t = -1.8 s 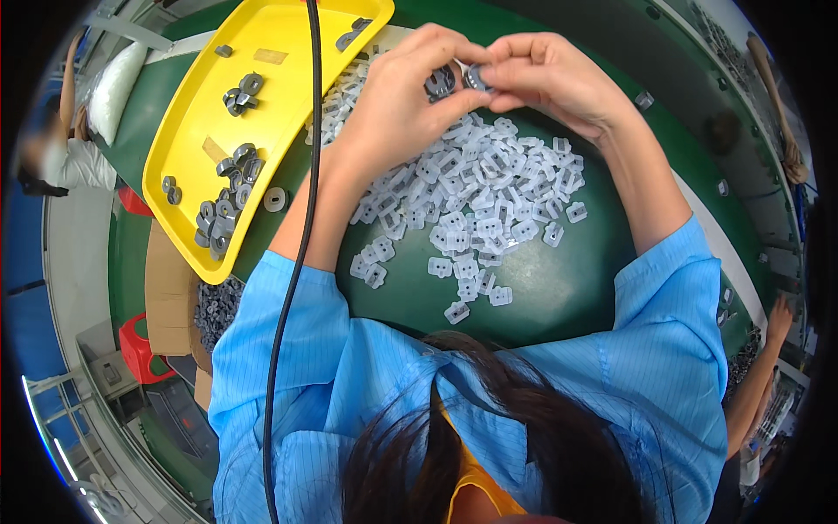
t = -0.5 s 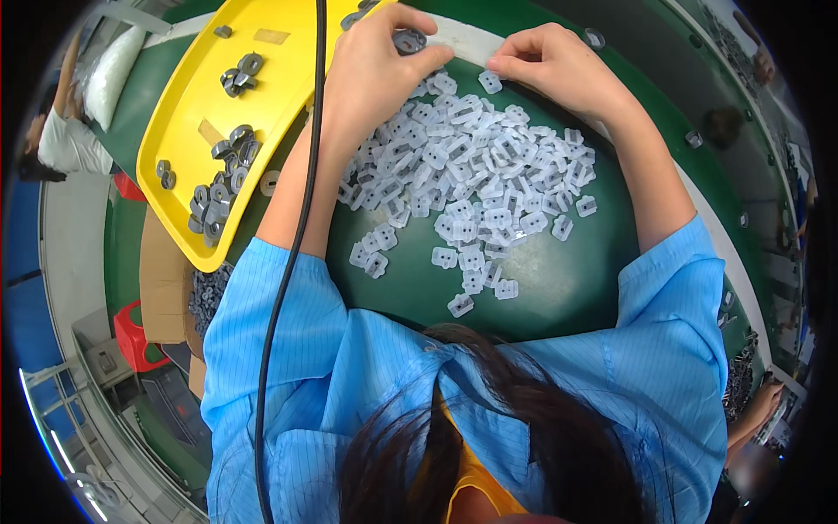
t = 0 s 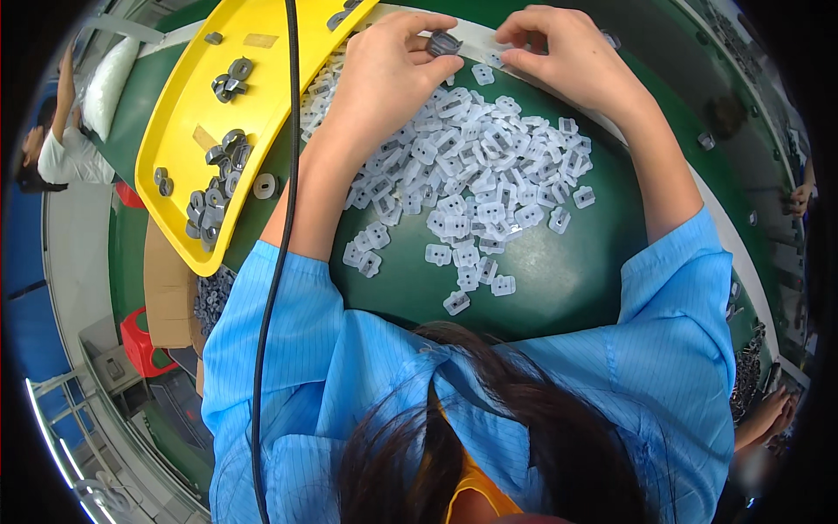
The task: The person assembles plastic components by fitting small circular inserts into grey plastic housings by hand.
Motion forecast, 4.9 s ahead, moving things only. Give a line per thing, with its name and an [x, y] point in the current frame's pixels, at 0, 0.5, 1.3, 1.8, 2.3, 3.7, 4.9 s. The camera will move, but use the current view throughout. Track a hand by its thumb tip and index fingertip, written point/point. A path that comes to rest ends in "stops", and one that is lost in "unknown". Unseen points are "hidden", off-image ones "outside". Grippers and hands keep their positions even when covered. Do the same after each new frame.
grey round housing: [443, 45] [429, 37] [430, 34] [454, 40] [471, 54] hidden [724, 156]
grey round housing: hidden hidden hidden hidden hidden [463, 27] [479, 50]
translucent plastic insert: [494, 59] [470, 50] [439, 33] [460, 41] [475, 55] hidden hidden
translucent plastic insert: [483, 75] [483, 75] [483, 75] hidden hidden [462, 19] [478, 47]
left hand: [449, 65]/[447, 28] [440, 61]/[432, 21] [455, 51]/[436, 19] [469, 54]/[468, 20] [484, 82]/[488, 46] [431, 20]/[445, 16] [460, 38]/[464, 37]
right hand: [497, 51]/[495, 33] [476, 44]/[480, 32] [458, 34]/[464, 31] [467, 34]/[462, 27] [488, 59]/[477, 47] [471, 18]/[475, 25] [479, 42]/[475, 43]

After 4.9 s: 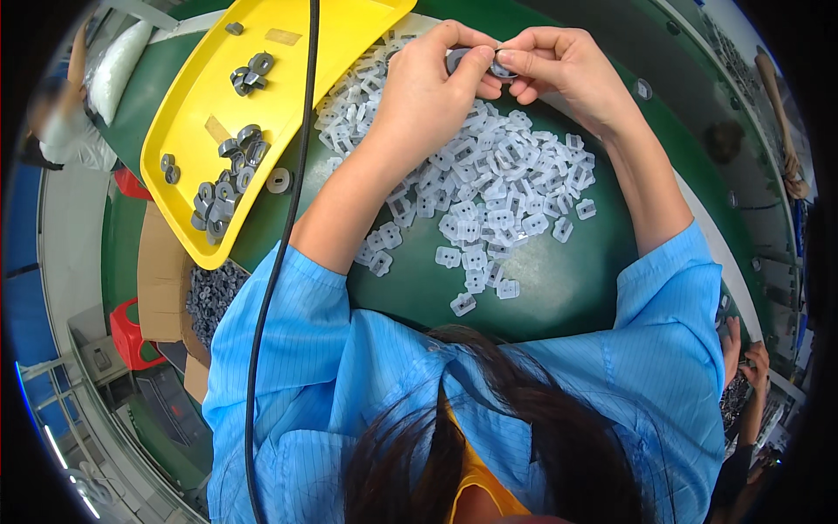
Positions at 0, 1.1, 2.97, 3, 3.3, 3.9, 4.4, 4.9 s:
grey round housing: [503, 64] [541, 36] [626, 73] stops
grey round housing: [458, 60] [436, 38] [493, 70] [496, 69] [477, 56] [498, 83] [506, 73] [594, 27]
translucent plastic insert: [503, 62] [542, 36] hidden hidden hidden hidden hidden hidden
left hand: [487, 52]/[489, 50] [442, 54]/[433, 20] [492, 81]/[495, 48] [493, 84]/[497, 53] [487, 73]/[474, 44] [488, 101]/[500, 63] [517, 92]/[514, 55] [274, 48]/[243, 57]
right hand: [504, 57]/[499, 57] [540, 33]/[547, 27] [498, 60]/[490, 59] [499, 61]/[492, 60] [488, 57]/[492, 50] [501, 83]/[497, 79] [510, 60]/[497, 49] [573, 29]/[579, 12]

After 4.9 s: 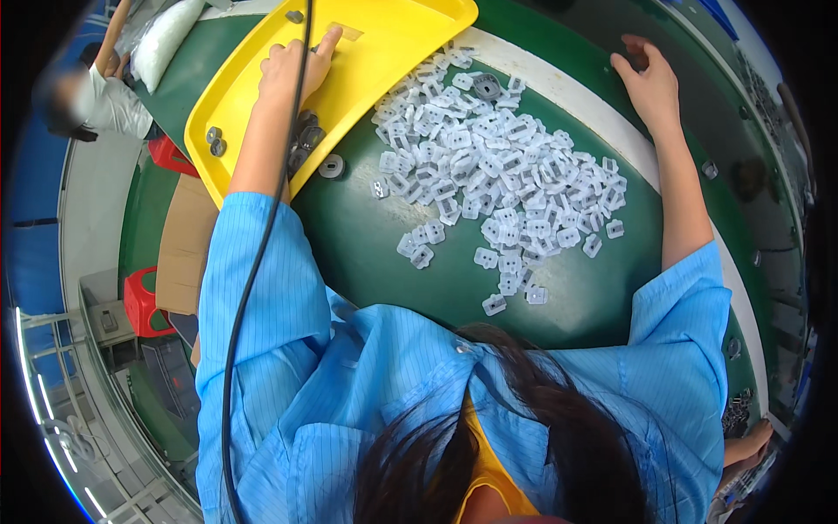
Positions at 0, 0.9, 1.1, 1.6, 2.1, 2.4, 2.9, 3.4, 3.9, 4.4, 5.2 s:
grey round housing: [638, 59] [655, 90] stops
grey round housing: hidden [549, 59] [517, 39] [552, 58] [557, 74] [564, 73] [600, 69] [715, 190] stops
grey round housing: hidden hidden hidden hidden hidden [523, 65] [485, 37] [502, 46] [535, 70] [532, 63] [545, 69]
translucent plastic insert: hidden [546, 86] [557, 79] [542, 51] [546, 69] [554, 72] [597, 68] hidden hidden hidden hidden
translucent plastic insert: hidden hidden hidden hidden hidden hidden hidden [504, 90] [532, 66] [527, 61] [541, 64]
left hand: [336, 37]/[304, 42] [531, 73]/[523, 39] [522, 58]/[513, 35] [553, 84]/[532, 49] [561, 73]/[540, 23] [544, 89]/[544, 58] [498, 37]/[481, 17] [512, 69]/[512, 31] [543, 90]/[531, 56] [540, 81]/[527, 44] [549, 93]/[549, 58]
right hand: [619, 58]/[625, 43] [552, 84]/[555, 71] [552, 95]/[553, 86] [552, 55]/[552, 53] [554, 58]/[549, 51] [556, 73]/[547, 69] [601, 62]/[608, 57] [522, 91]/[518, 82] [541, 72]/[539, 76] [539, 60]/[535, 63] [540, 64]/[536, 59]

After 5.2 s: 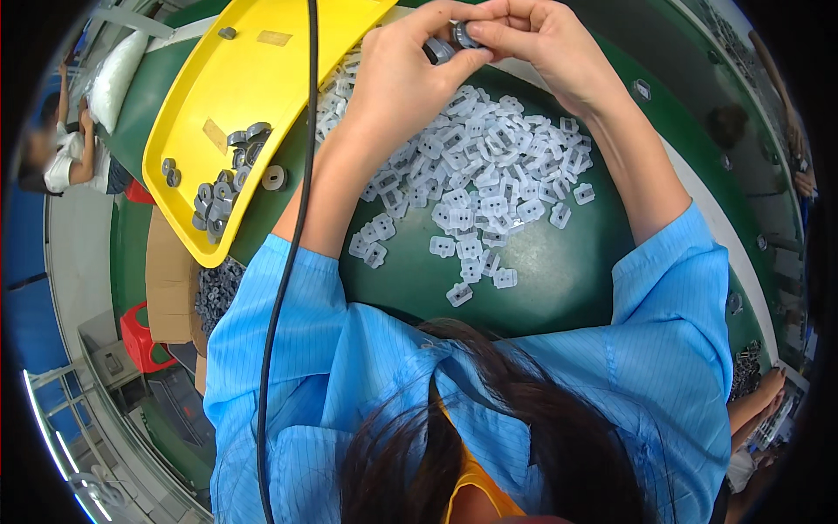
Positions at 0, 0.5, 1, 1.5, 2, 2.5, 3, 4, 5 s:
grey round housing: [467, 34] [513, 25] hidden hidden hidden [706, 163] stops
grey round housing: [439, 50] [368, 20] [427, 30] [427, 27] [446, 41] [471, 22] [460, 29] [470, 54] [638, 76]
translucent plastic insert: [469, 31] [517, 25] hidden hidden hidden hidden hidden hidden hidden
translucent plastic insert: hidden hidden hidden hidden [481, 32] [480, 29] [458, 25] [473, 55] hidden
left hand: [483, 61]/[477, 23] [400, 30]/[400, 8] [442, 45]/[442, 22] [443, 29]/[442, 12] [469, 56]/[459, 11] [464, 36]/[464, 14] [437, 10]/[474, 29] [469, 24]/[470, 37] [432, 45]/[422, 25]
right hand: [468, 32]/[464, 27] [514, 18]/[513, 16] [541, 60]/[533, 40] [512, 58]/[516, 51] [492, 47]/[495, 48] [480, 32]/[484, 37] [472, 30]/[482, 34] [478, 49]/[476, 48] [471, 75]/[472, 57]

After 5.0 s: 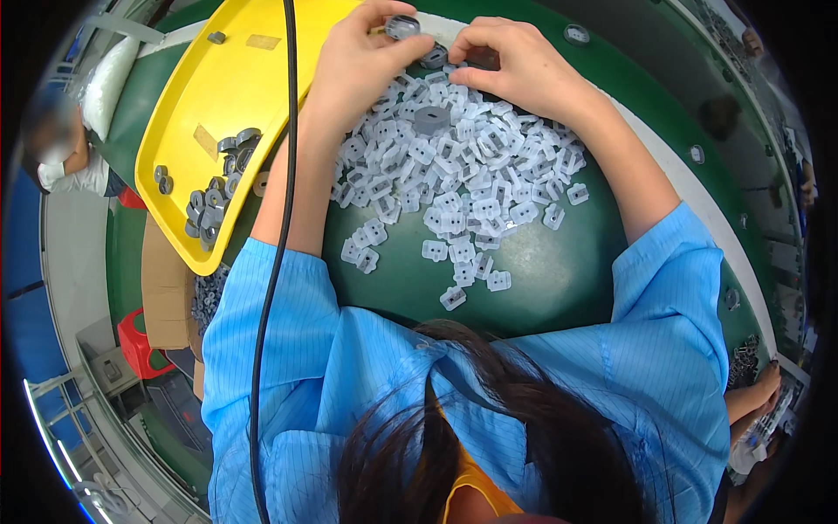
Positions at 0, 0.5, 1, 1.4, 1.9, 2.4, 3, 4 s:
grey round housing: [402, 26] [412, 49] [421, 22] [412, 17] [441, 21] [468, 34] [550, 21] [709, 156]
grey round housing: [433, 56] [437, 49] [390, 40] [385, 30] [411, 32] [438, 40] [464, 48] [415, 29]
translucent plastic insert: [453, 69] [462, 63] [450, 62] [466, 54] [447, 21] [472, 34] [544, 20] hidden
left hand: [418, 45]/[407, 25] [433, 61]/[423, 28] [392, 21]/[405, 3] [396, 29]/[408, 11] [438, 39]/[436, 8] [461, 56]/[464, 17] [467, 57]/[475, 42] [425, 46]/[420, 16]
right hand: [458, 73]/[458, 55] [469, 72]/[487, 58] [455, 68]/[458, 55] [476, 48]/[486, 40] [454, 22]/[456, 27] [478, 31]/[472, 30] [542, 21]/[549, 14] [462, 50]/[447, 42]

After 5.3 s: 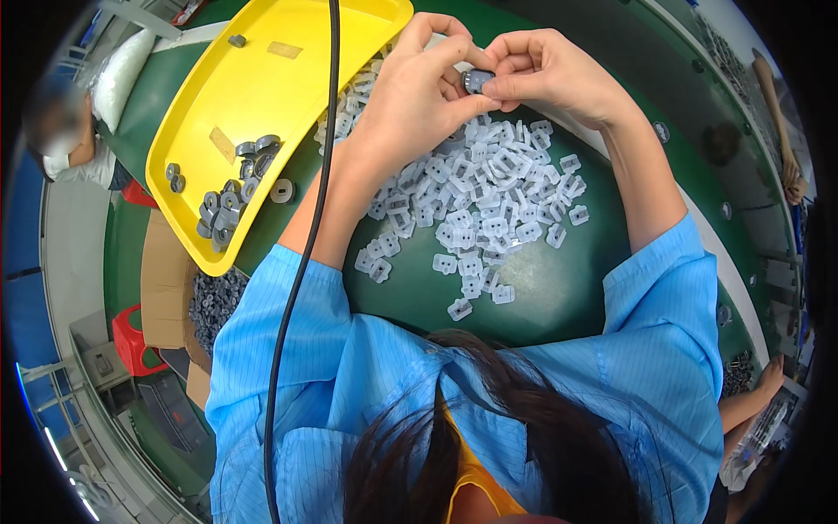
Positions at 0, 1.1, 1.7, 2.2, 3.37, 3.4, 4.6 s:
grey round housing: [477, 81] [668, 160] stops
grey round housing: hidden hidden [449, 102] [474, 73] [511, 83] [507, 76] [610, 60]
bunch of grey housings: [234, 191] [234, 191] [234, 191] [234, 191] [234, 191] [234, 191] [361, 47]
translucent plastic insert: hidden hidden [510, 101] [474, 69] [508, 83] [503, 77] hidden
left hand: [491, 101]/[484, 65] [456, 118]/[447, 101] [457, 122]/[438, 81] [479, 92]/[469, 62] [498, 105]/[504, 66] [500, 103]/[505, 63] [395, 65]/[365, 39]
right hand: [485, 82]/[483, 78] [546, 117]/[570, 119] [514, 100]/[513, 84] [481, 73]/[491, 71] [505, 94]/[494, 85] [508, 87]/[495, 77] [492, 62]/[489, 47]

